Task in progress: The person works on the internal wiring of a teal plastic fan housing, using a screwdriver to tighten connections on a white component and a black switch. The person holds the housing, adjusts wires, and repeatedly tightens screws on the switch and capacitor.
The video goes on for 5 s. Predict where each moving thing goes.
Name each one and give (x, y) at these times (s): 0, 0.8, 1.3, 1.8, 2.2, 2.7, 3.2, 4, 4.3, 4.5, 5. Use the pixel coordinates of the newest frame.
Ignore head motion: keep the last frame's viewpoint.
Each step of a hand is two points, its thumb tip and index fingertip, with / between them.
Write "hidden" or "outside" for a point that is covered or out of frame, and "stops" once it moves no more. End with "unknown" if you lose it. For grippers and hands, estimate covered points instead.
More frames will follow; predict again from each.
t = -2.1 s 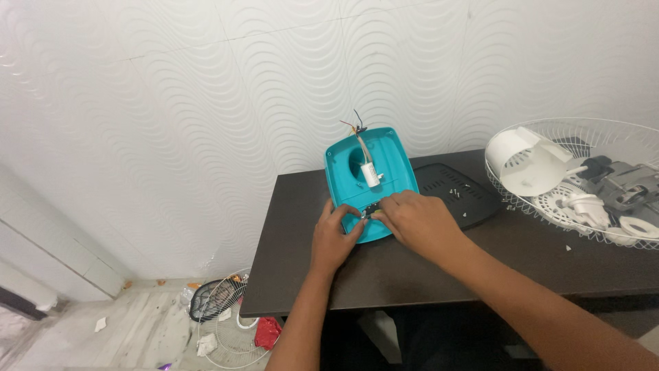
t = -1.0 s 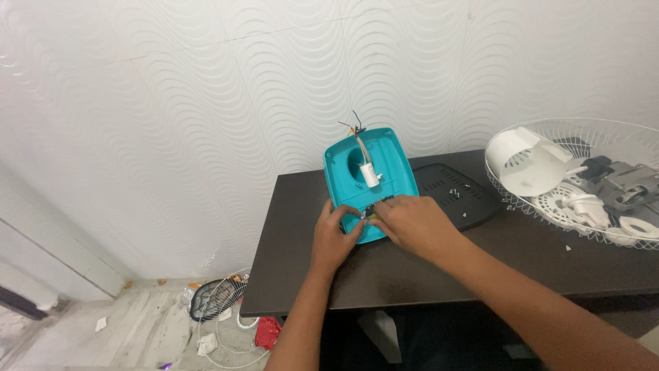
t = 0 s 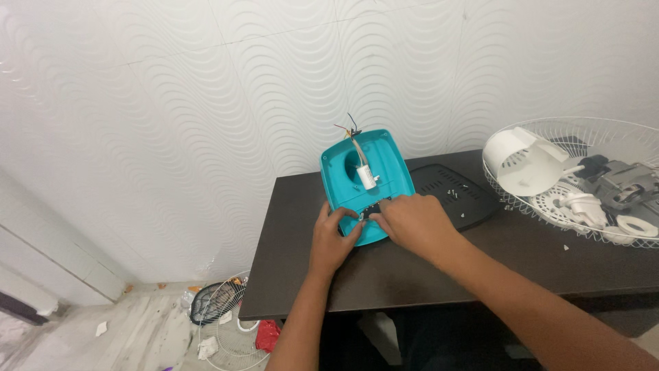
yellow-handled screwdriver: (372, 217) (397, 214) (399, 209) (394, 214) (395, 214) (394, 215) (395, 215) (395, 212) (395, 213) (403, 196) (391, 219)
right hand: (373, 220)/(394, 218) (387, 217)/(391, 198) (386, 215)/(392, 202) (396, 215)/(394, 201) (392, 216)/(388, 198) (394, 216)/(394, 204) (389, 216)/(389, 199) (394, 215)/(391, 197) (392, 216)/(390, 198) (391, 214)/(401, 192) (382, 225)/(381, 214)

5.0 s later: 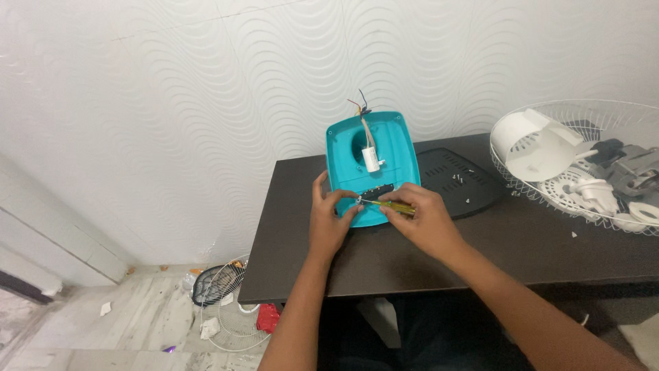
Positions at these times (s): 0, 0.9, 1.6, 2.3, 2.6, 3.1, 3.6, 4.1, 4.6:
yellow-handled screwdriver: (392, 205) (382, 209) (369, 206) (369, 205) (373, 204) (373, 204) (369, 203) (380, 201) (409, 201)
right hand: (383, 211)/(382, 200) (373, 215)/(373, 206) (363, 211)/(373, 207) (368, 209)/(374, 204) (369, 209)/(373, 203) (367, 208)/(373, 199) (366, 209)/(377, 201) (377, 209)/(373, 196) (398, 204)/(401, 196)

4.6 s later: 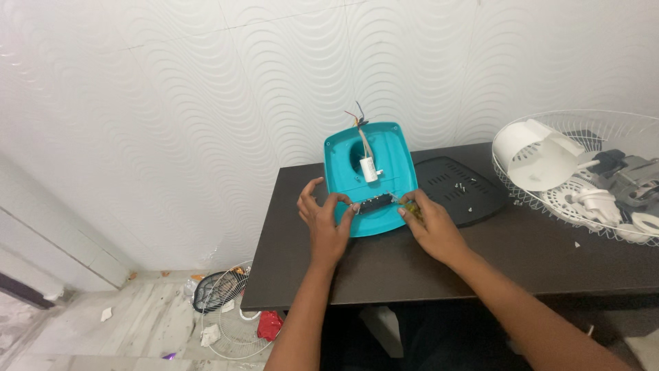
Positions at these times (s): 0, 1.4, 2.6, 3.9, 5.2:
yellow-handled screwdriver: (411, 207) (409, 220) (433, 192) (400, 208) (398, 205)
left hand: (360, 206)/(349, 207) (382, 223)/(390, 208) (365, 217)/(347, 188) (360, 221)/(350, 208) (353, 218)/(346, 206)
right hand: (400, 210)/(403, 202) (392, 226)/(389, 219) (419, 195)/(416, 183) (400, 209)/(387, 191) (398, 208)/(395, 196)

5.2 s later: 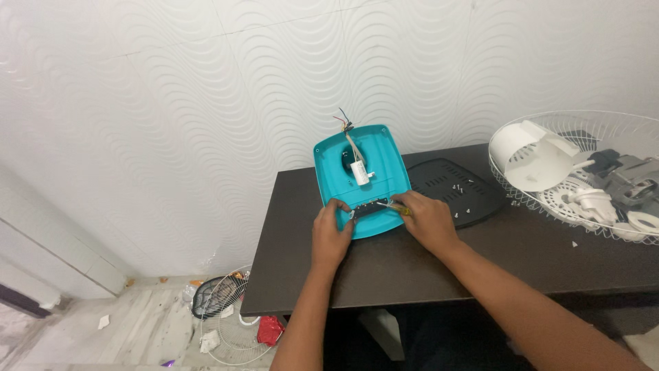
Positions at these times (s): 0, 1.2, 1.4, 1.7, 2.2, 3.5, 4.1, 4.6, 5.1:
yellow-handled screwdriver: (397, 208) (393, 214) (393, 214) (393, 213) (391, 214) (392, 214) (488, 199) (477, 203) (476, 206)
left hand: (353, 222)/(345, 209) (357, 222)/(353, 212) (356, 223)/(354, 215) (354, 224)/(352, 216) (357, 224)/(353, 213) (365, 214)/(342, 209) (367, 212)/(344, 207) stops
right hand: (397, 211)/(394, 198) (399, 215)/(390, 200) (397, 215)/(391, 198) (397, 214)/(389, 198) (398, 215)/(389, 199) (386, 218)/(381, 200) (475, 210)/(479, 201) (469, 211)/(476, 204) (469, 215)/(471, 208)

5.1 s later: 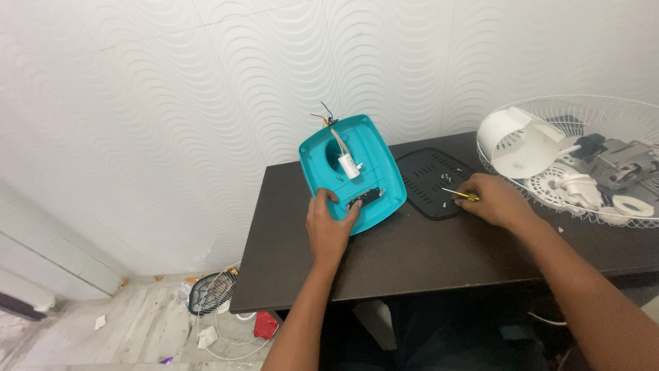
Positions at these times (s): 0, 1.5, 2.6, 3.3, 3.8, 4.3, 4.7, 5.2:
yellow-handled screwdriver: (465, 196) (388, 224) (394, 217) (395, 215) (395, 200) (383, 199) stops
left hand: (360, 205)/(337, 204) (349, 204)/(345, 198) (375, 234)/(362, 193) stops
right hand: (459, 205)/(461, 197) (385, 232)/(388, 222) (389, 223)/(392, 220) (388, 220)/(391, 217) (379, 210)/(380, 206) (370, 209)/(369, 204) stops

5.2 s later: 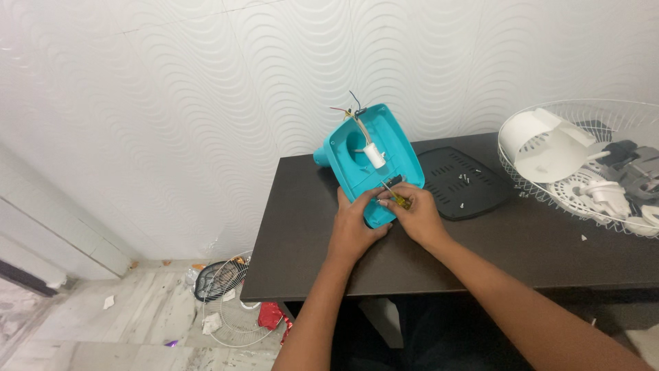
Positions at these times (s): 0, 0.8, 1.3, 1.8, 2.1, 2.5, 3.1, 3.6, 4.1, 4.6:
right hand: (382, 204)/(381, 198) (381, 203)/(381, 196) (383, 203)/(382, 196) (380, 205)/(381, 195) (391, 211)/(399, 194) (406, 210)/(402, 201) (404, 210)/(398, 200) (400, 206)/(401, 197) (393, 209)/(398, 197) (390, 206)/(401, 199)

